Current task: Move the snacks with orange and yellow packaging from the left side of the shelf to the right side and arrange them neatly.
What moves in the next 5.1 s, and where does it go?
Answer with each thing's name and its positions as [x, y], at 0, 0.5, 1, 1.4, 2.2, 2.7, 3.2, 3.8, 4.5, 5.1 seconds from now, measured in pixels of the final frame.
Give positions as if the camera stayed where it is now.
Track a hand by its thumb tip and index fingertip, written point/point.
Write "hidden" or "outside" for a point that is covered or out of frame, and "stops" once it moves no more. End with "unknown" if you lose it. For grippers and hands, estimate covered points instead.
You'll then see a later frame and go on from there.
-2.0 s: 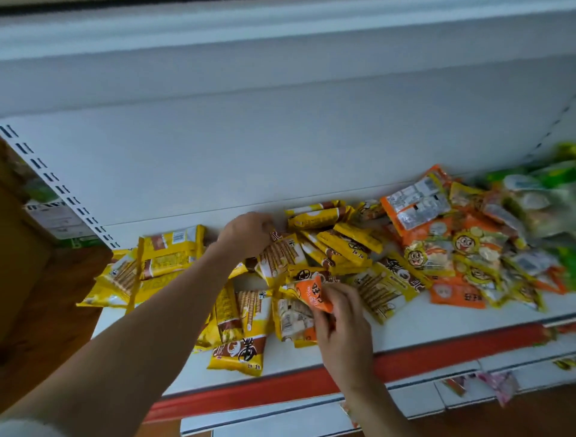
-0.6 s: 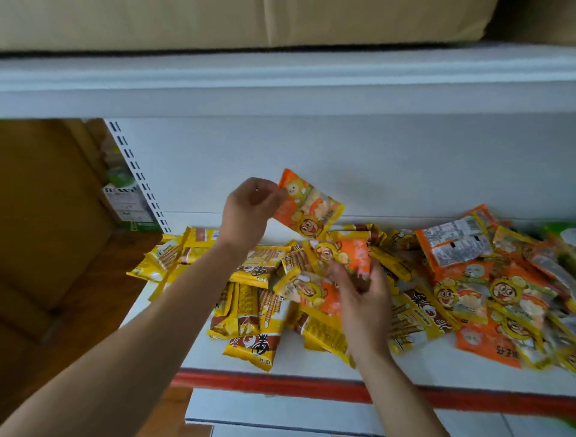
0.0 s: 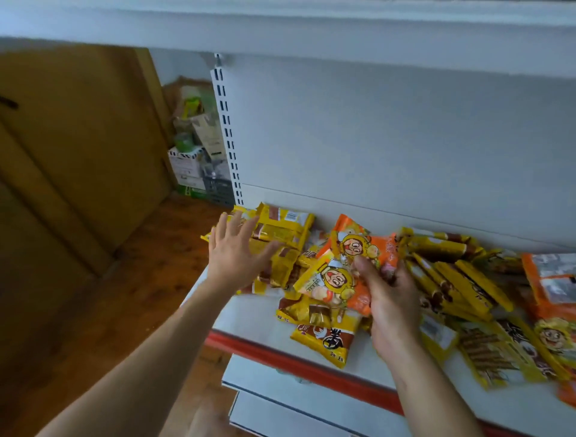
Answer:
bunch of orange and yellow snack packets: [347, 273] [344, 278] [343, 278] [362, 272] [562, 297] outside outside hidden hidden hidden
orange and yellow snack packet: [354, 239] [353, 246] [344, 246] [376, 240] [569, 270] hidden hidden hidden hidden hidden
pile of yellow wafer stick packets: [396, 293] [396, 293] [396, 293] [337, 300] [341, 273] [341, 273] [341, 273] [341, 273] [378, 286] [402, 290]
yellow wafer stick packet: [284, 225] [284, 225] [284, 225] [284, 225] [284, 225] [284, 225] [284, 225] [284, 225] [284, 225] [385, 234]
yellow wafer stick packet: hidden [302, 285] [288, 282] [302, 284] [291, 276] [291, 276] [291, 276] [291, 276] [318, 286] [379, 292]
left hand: [277, 238]/[257, 214] [296, 267]/[289, 241] [260, 239]/[254, 226] [294, 256]/[284, 221] [462, 281]/[481, 267] outside outside [573, 276]/[561, 264] [311, 258]/[291, 234] [375, 272]/[359, 240]
right hand: [356, 258]/[364, 248] [349, 261]/[362, 258] [348, 262]/[362, 259] [370, 257]/[385, 258] [564, 299]/outside outside outside outside [320, 294]/[346, 264] [403, 312]/[427, 290]

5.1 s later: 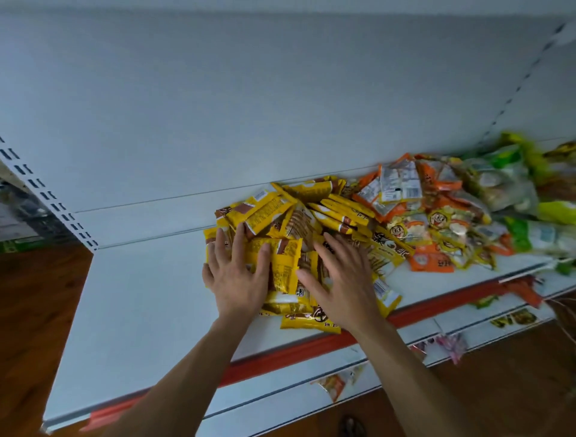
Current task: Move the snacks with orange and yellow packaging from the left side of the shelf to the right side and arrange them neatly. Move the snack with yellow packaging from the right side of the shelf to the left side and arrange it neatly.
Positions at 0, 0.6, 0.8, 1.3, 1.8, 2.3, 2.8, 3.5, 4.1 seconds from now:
pile of yellow wafer stick packets: [297, 248] [304, 241] [306, 236] [308, 236] [318, 234] [323, 239] stops
yellow wafer stick packet: [259, 208] [270, 208] [275, 208] [276, 207] [284, 205] [277, 219] [271, 219] [72, 307] [76, 298]
yellow wafer stick packet: [277, 261] [297, 257] [297, 261] [312, 261] [319, 256] [316, 268] [302, 273] [149, 297] [148, 288]
left hand: [266, 245]/[242, 222] [283, 237]/[251, 217] [285, 250]/[252, 221] [308, 253]/[271, 217] [316, 247]/[274, 213] [294, 244]/[258, 219] [260, 238]/[260, 212] [94, 318]/[77, 280] [107, 323]/[111, 279]
right hand: [301, 269]/[313, 240] [310, 293]/[342, 249] [322, 284]/[345, 241] [336, 277]/[364, 236] [341, 275]/[367, 233] [350, 243]/[361, 217] [319, 252]/[326, 228] [175, 307]/[178, 293] [133, 311]/[142, 276]

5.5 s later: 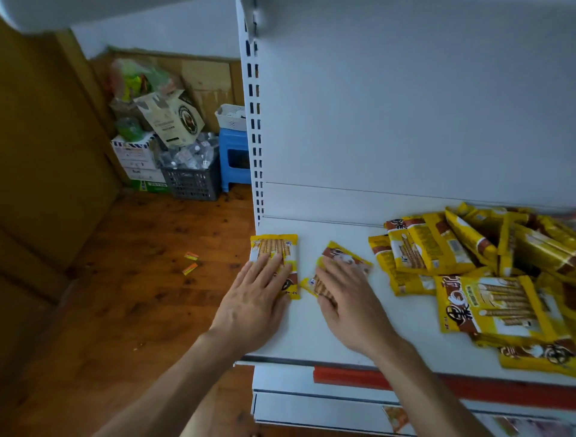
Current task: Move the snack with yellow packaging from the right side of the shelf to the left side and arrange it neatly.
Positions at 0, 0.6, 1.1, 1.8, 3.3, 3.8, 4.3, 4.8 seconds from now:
yellow wafer stick packet: [275, 261] [276, 238] [279, 229] [277, 235] stops
yellow wafer stick packet: [337, 268] [321, 243] [320, 234] [325, 241] stops
yellow wafer stick packet: [405, 246] [405, 246] [405, 246] [405, 246] [277, 303] [276, 294] [286, 296] [278, 296]
yellow wafer stick packet: [491, 305] [491, 305] [491, 305] [494, 304] [338, 317] [328, 305] [333, 306] [336, 304]
left hand: [288, 290]/[291, 256] [280, 273]/[290, 261] [286, 253]/[298, 238] [417, 299]/[420, 255] [290, 339]/[286, 308] [283, 325]/[290, 300] [315, 289]/[313, 280] [474, 337]/[474, 289]
right hand: [321, 297]/[316, 271] [315, 270]/[310, 260] [313, 252]/[306, 246] [432, 308]/[449, 270] [329, 326]/[326, 302] [322, 311]/[318, 289] [343, 287]/[344, 264] [492, 321]/[521, 286]

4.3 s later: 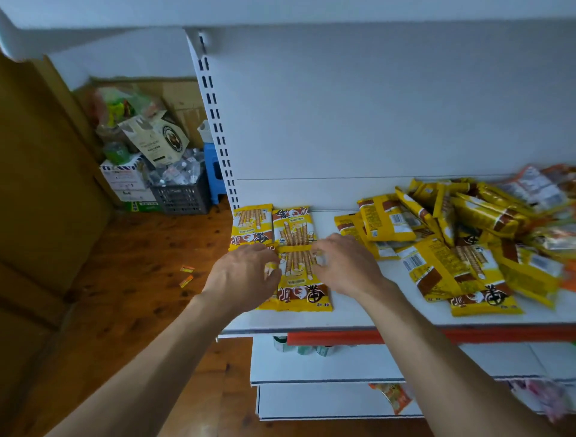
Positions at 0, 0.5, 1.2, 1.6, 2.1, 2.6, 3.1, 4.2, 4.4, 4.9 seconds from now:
yellow wafer stick packet: [436, 268] [436, 268] [447, 263] [404, 239] [277, 229] [249, 220] stops
yellow wafer stick packet: [481, 284] [481, 284] [481, 284] [467, 284] [375, 236] [299, 218] stops
yellow wafer stick packet: [418, 212] [418, 212] [418, 212] [418, 212] [418, 212] [418, 212] [418, 212] [418, 212] [406, 208] [417, 201]
yellow wafer stick packet: [445, 214] [445, 214] [445, 214] [445, 214] [445, 214] [445, 214] [445, 214] [429, 211] [430, 212] [441, 217]
left hand: [282, 262]/[282, 257] [424, 289]/[422, 249] [448, 285]/[449, 251] [409, 236]/[413, 232] [271, 224]/[273, 221] [237, 206]/[237, 206] [248, 220]/[236, 208] [369, 225]/[365, 212] [416, 216]/[409, 215] [426, 217]/[429, 210]
right hand: [310, 260]/[311, 241] [439, 274]/[463, 242] [490, 265]/[496, 253] [466, 283]/[482, 260] [384, 240]/[383, 234] [312, 215]/[314, 211] [305, 225]/[313, 210] [412, 217]/[427, 196] [407, 234]/[425, 207] [447, 236]/[452, 210]

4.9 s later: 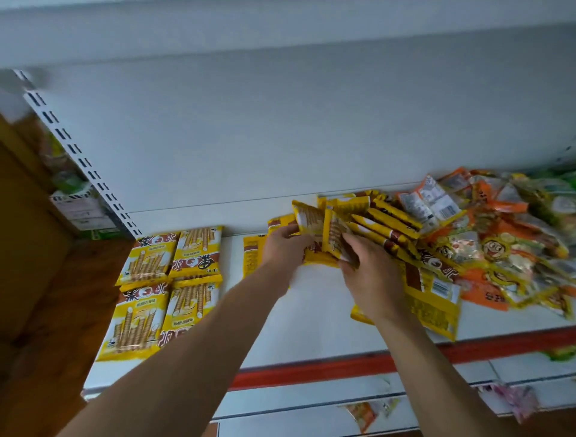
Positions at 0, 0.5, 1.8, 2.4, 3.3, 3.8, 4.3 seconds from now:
yellow wafer stick packet: [309, 223] [254, 246] [130, 323] [132, 324] [127, 322] stops
yellow wafer stick packet: [337, 236] [341, 230] [187, 317] [188, 317] [182, 317] stops
yellow wafer stick packet: [432, 302] [432, 302] [432, 302] [432, 302] [432, 302] [402, 288] [391, 305]
left hand: [315, 240]/[318, 231] [236, 254]/[234, 240] [102, 327]/[105, 311] [112, 326]/[116, 311] [143, 303]/[153, 279] [353, 323]/[350, 289] [371, 287]/[374, 292]
right hand: [339, 257]/[344, 229] [339, 240]/[337, 233] [187, 321]/[205, 298] [196, 317]/[204, 301] [241, 294]/[252, 280] [385, 312]/[418, 273] [393, 336]/[409, 293]

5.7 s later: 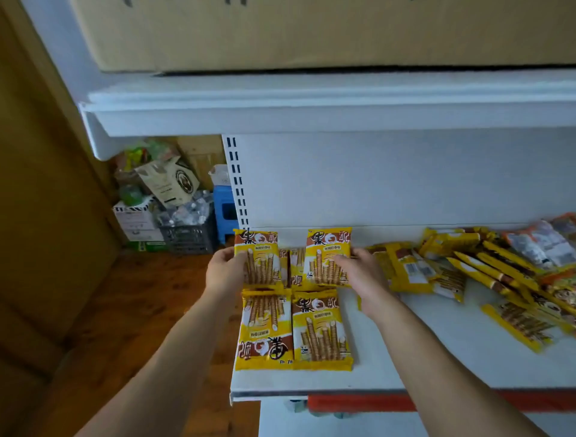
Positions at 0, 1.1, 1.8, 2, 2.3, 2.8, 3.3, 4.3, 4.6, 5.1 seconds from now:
yellow wafer stick packet: [328, 257] [309, 265] stops
yellow wafer stick packet: [378, 270] [378, 270] [378, 270] [370, 271] [375, 275] [406, 301] [402, 316] [310, 319] [248, 330] [262, 322]
yellow wafer stick packet: [407, 268] [407, 268] [407, 268] [405, 270] [405, 277] [420, 285] [478, 306] [404, 313] [336, 319] [324, 319]
left hand: [244, 250]/[241, 248] [263, 256]/[248, 250] [391, 285]/[375, 270] [397, 298]/[380, 270] [406, 302]/[377, 273] [447, 320]/[396, 283] [407, 295]/[415, 300] [310, 321]/[302, 300] [239, 330]/[234, 313] [264, 319]/[235, 294]
right hand: [332, 256]/[334, 257] [311, 262]/[321, 248] [387, 282]/[398, 261] [404, 292]/[409, 266] [414, 293]/[422, 266] [430, 304]/[436, 292] [475, 329]/[472, 320] [421, 317]/[420, 320] [349, 317]/[353, 322] [324, 323]/[342, 294]

